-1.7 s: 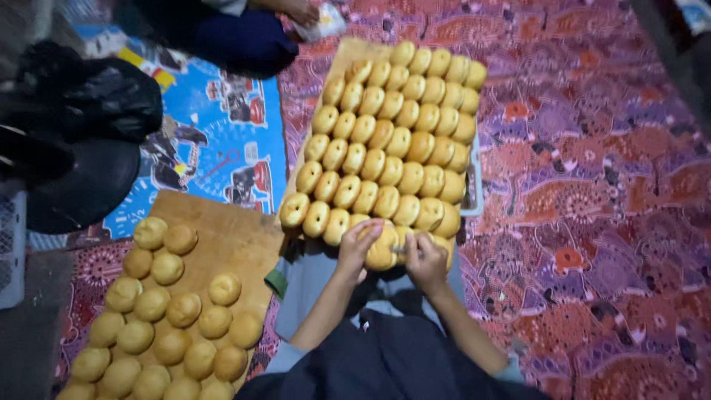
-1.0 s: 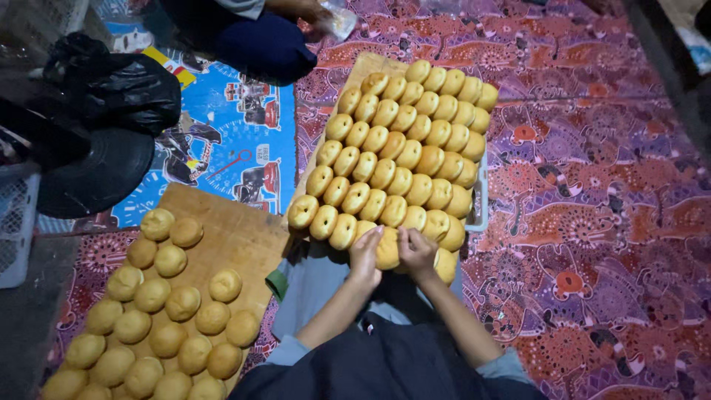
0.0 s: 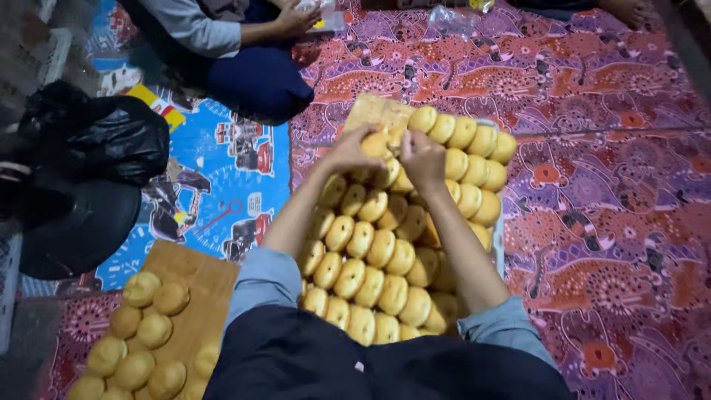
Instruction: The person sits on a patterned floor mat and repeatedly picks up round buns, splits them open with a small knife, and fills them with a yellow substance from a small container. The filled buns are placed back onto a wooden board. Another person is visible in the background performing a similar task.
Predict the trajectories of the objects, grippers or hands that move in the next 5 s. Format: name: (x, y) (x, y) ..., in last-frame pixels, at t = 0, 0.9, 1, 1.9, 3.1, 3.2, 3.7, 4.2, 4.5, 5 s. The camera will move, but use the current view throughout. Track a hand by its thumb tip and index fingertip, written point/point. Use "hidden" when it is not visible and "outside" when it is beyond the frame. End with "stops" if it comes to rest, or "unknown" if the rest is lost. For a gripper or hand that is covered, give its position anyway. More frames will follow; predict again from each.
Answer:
small metal knife: (398, 144) (497, 214) (489, 228) (314, 347) (410, 372) (420, 375) (410, 367) hidden hidden hidden
round golden bun: (377, 147) (360, 121) stops
round golden bun: (171, 298) (171, 298) (171, 298) (247, 277) (381, 354) (382, 349) (384, 342) (383, 338) (385, 335) (405, 294)
left hand: (384, 167)/(377, 127) (299, 157)/(282, 136) (245, 208)/(236, 202) (212, 285)/(225, 265) (387, 360)/(388, 333) (380, 352)/(384, 327) (379, 336)/(382, 319) (373, 332)/(375, 315) (372, 323)/(376, 311) (422, 336)/(408, 273)
right hand: (406, 132)/(411, 141) (524, 206)/(516, 216) (512, 222)/(509, 235) (321, 344)/(324, 341) (411, 369)/(411, 373) (433, 360)/(428, 365) (410, 353)/(408, 350) (411, 325)/(409, 331) (400, 321)/(402, 330) (426, 286)/(430, 296)

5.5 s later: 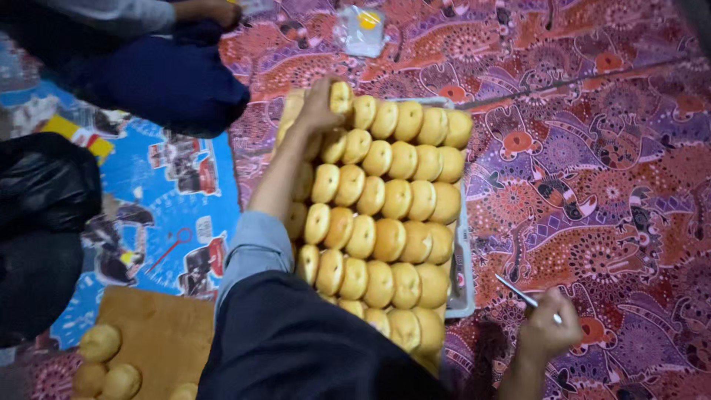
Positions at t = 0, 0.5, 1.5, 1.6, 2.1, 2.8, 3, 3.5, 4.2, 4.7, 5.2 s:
small metal knife: (522, 296) (484, 264) (363, 85) (364, 87) (359, 88) (414, 174) (396, 289) outside outside hidden hidden
round golden bun: (340, 100) (336, 101) (350, 94) (351, 95) (354, 93) (344, 113) stops
round golden bun: (185, 393) (185, 393) hidden hidden hidden hidden hidden (170, 399) outside outside outside
left hand: (343, 115)/(341, 83) (344, 122)/(340, 84) (358, 114)/(349, 77) (359, 114)/(350, 75) (361, 112)/(353, 72) (274, 162)/(250, 128) (185, 335)/(186, 329) (186, 390)/(158, 394) outside/(255, 397) outside (312, 378)/(319, 363)
right hand: (557, 293)/(540, 295) (501, 260)/(502, 258) (368, 89)/(368, 82) (368, 90)/(368, 83) (366, 89)/(367, 84) (421, 168)/(424, 167) (410, 291)/(411, 290) outside outside outside (335, 396)/(344, 399)

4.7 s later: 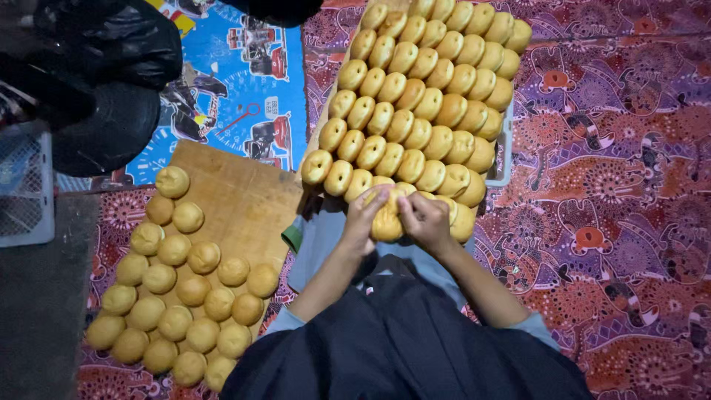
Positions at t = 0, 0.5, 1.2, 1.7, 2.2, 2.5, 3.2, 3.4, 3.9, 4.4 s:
small metal knife: hidden hidden hidden (569, 123) (518, 149) (431, 145) (333, 189) (346, 194) hidden hidden
round golden bun: (388, 216) (390, 204) (420, 116) outside outside stops
round golden bun: (233, 271) (233, 271) (233, 271) (233, 271) (233, 271) (233, 271) (317, 190) (334, 187) (353, 176) (351, 169)
left hand: (388, 194)/(394, 188) (375, 185)/(380, 180) (427, 148)/(426, 96) (401, 15)/outside (304, 79)/(291, 53) (224, 232)/(212, 238) (292, 185)/(291, 173) (323, 179)/(319, 163) (332, 165)/(330, 158) (334, 157)/(334, 152)
right hand: (404, 198)/(410, 207) (399, 185)/(403, 194) (444, 101)/(446, 109) (598, 112)/(584, 121) (537, 137)/(529, 146) (445, 138)/(443, 144) (348, 195)/(349, 190) (353, 192)/(357, 193) (356, 151)/(362, 166) (353, 147)/(364, 159)

